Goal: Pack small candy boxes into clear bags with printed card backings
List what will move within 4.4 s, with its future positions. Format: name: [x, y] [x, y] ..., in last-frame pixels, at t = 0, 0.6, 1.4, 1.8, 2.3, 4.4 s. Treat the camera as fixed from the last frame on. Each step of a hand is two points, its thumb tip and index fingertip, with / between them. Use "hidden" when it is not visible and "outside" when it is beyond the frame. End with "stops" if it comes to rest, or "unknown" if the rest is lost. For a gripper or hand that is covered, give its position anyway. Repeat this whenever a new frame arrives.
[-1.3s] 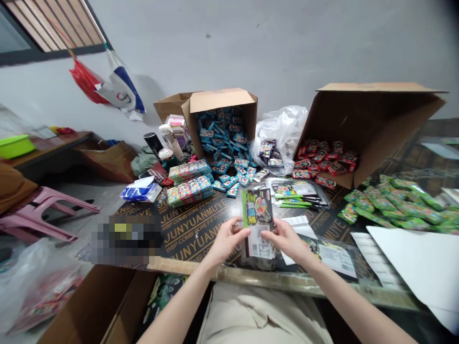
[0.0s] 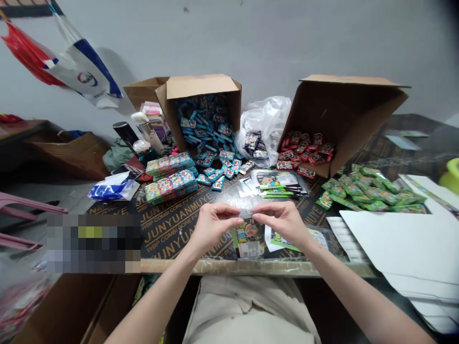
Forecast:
clear bag with printed card: [249, 234] [254, 236] [204, 234] [203, 233] [191, 234] [204, 224]
blue candy box: [218, 183] [218, 183] [216, 182] [220, 194] [228, 207] hidden
left hand: [244, 220]/[243, 216] [243, 230]/[254, 223] [174, 231]/[170, 224] [219, 254]/[222, 221] [208, 242]/[208, 214] [236, 200]/[229, 184]
right hand: [256, 218]/[252, 214] [271, 224]/[262, 217] [218, 196]/[220, 178] [222, 204]/[221, 183] [236, 219]/[230, 197] [234, 194]/[235, 184]

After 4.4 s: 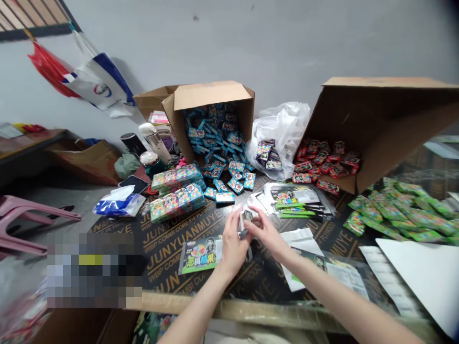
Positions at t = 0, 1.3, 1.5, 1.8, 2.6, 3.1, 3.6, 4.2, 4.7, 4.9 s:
clear bag with printed card: [206, 254] [206, 254] [206, 254] [206, 254] [206, 254] [217, 255] [222, 252] [238, 249] [242, 247] [230, 253]
dark purple candy box: [247, 220] [261, 291] [262, 290] [262, 287] [257, 250] [255, 246] [258, 251] [269, 246] hidden hidden
left hand: [251, 228]/[242, 208] [261, 277]/[259, 272] [261, 276]/[260, 278] [260, 289]/[264, 284] [257, 260]/[247, 261] [228, 268]/[231, 229] [234, 267]/[234, 223] [245, 264]/[245, 222] [248, 261]/[252, 226] [246, 268]/[264, 242]
right hand: [249, 222]/[249, 207] [263, 272]/[262, 272] [263, 273]/[263, 275] [268, 286]/[261, 278] [256, 264]/[262, 233] [257, 261]/[253, 229] [261, 270]/[257, 233] [271, 268]/[272, 225] [270, 236]/[264, 212] [297, 180]/[310, 167]

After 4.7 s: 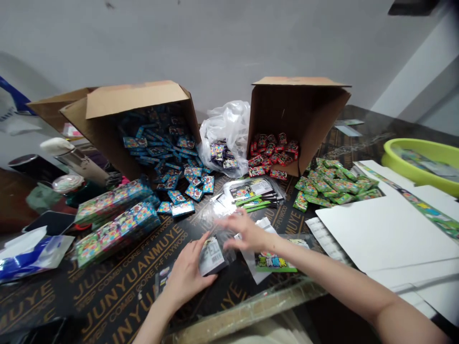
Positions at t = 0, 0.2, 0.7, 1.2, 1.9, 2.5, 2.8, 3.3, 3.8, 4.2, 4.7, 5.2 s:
clear bag with printed card: [199, 262] [187, 272] [187, 277] [172, 295] [196, 276] [195, 275] [190, 281] [174, 298] [184, 286] [189, 280] [188, 291] [215, 300]
red candy box: [257, 171] [255, 171] [238, 202] [222, 266] [230, 255] hidden hidden hidden hidden hidden hidden hidden
green candy box: [301, 202] [301, 202] [301, 202] [301, 202] [301, 202] [301, 201] [294, 191] [219, 266] [228, 253] [228, 255] [228, 265] hidden
left hand: [210, 273]/[210, 234] [209, 281]/[225, 246] [212, 248]/[205, 225] [218, 261]/[221, 264] [207, 287]/[198, 244] [207, 280]/[203, 247] [208, 273]/[198, 243] [217, 265]/[222, 275] [213, 269]/[211, 259] [207, 290]/[201, 249] [205, 302]/[202, 260] [195, 262]/[205, 254]
right hand: [225, 241]/[217, 217] [250, 175]/[258, 161] [241, 194]/[234, 195] [232, 294]/[213, 247] [230, 285]/[227, 234] [305, 207]/[296, 193] [299, 198]/[293, 188] [228, 289]/[218, 241] [225, 280]/[223, 237] [227, 270]/[223, 233] [233, 291]/[216, 251] [216, 237]/[225, 220]

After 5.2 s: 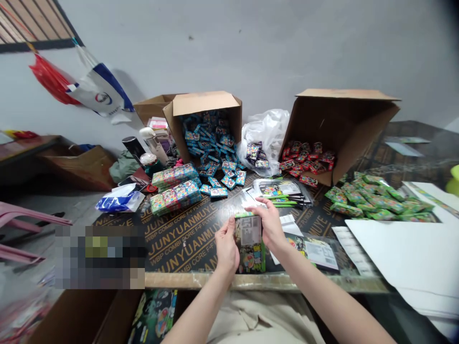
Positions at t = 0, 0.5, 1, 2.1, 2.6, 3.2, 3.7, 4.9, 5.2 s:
clear bag with printed card: [249, 243] [251, 245] [250, 246] [254, 244] [254, 243] [254, 243] [253, 243] [228, 242] [214, 234]
left hand: [235, 219]/[241, 218] [242, 219]/[241, 219] [245, 220]/[243, 219] [251, 224]/[255, 226] [250, 224]/[254, 224] [248, 223]/[254, 222] [248, 225]/[252, 228] [217, 225]/[215, 217] [234, 258]/[239, 234]
right hand: [252, 206]/[258, 198] [259, 216]/[258, 214] [256, 217]/[256, 215] [266, 226]/[267, 227] [266, 225]/[266, 228] [269, 228]/[267, 231] [264, 200]/[267, 204] [283, 215]/[280, 211] [282, 222]/[281, 225]

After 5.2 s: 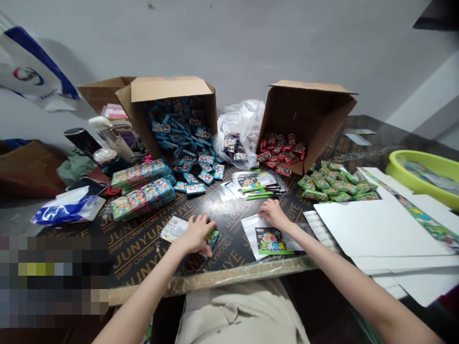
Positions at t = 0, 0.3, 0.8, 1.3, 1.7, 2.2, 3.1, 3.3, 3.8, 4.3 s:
clear bag with printed card: [189, 235] [183, 238] [208, 232] [215, 245] [218, 246] [216, 247] [214, 250] [211, 251] [213, 248] [138, 198]
clear bag with printed card: hidden hidden hidden hidden hidden hidden hidden hidden [243, 184] [254, 185]
left hand: [213, 256]/[217, 230] [208, 253]/[209, 233] [202, 211]/[201, 207] [211, 220]/[209, 222] [215, 227]/[214, 227] [214, 232]/[213, 234] [211, 238]/[215, 239] [213, 240]/[214, 238] [217, 237]/[214, 240] [157, 207]/[160, 191]
right hand: [260, 214]/[259, 216] [266, 210]/[264, 210] [263, 208]/[262, 209] [222, 214]/[222, 204] [237, 226]/[230, 223] [234, 224]/[234, 206] [217, 221]/[226, 223] [214, 226]/[221, 227] [213, 230]/[219, 220] [252, 191]/[251, 179]

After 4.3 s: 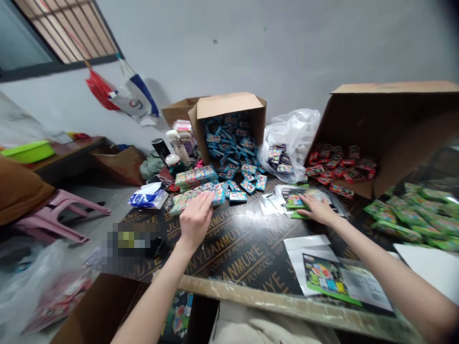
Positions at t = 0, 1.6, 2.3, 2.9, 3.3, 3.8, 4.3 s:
clear bag with printed card: [301, 201] [261, 267] [279, 288] [265, 276] [256, 246] [278, 252] [285, 262]
left hand: [210, 209]/[214, 195] [264, 276]/[275, 252] [278, 305]/[279, 276] [265, 260]/[263, 273] [252, 240]/[252, 250] [269, 248]/[271, 238] [277, 245]/[278, 234]
right hand: [298, 208]/[297, 194] [268, 257]/[272, 238] [285, 295]/[271, 258] [280, 249]/[277, 232] [272, 269]/[264, 257] [293, 216]/[279, 221] [290, 233]/[289, 231]

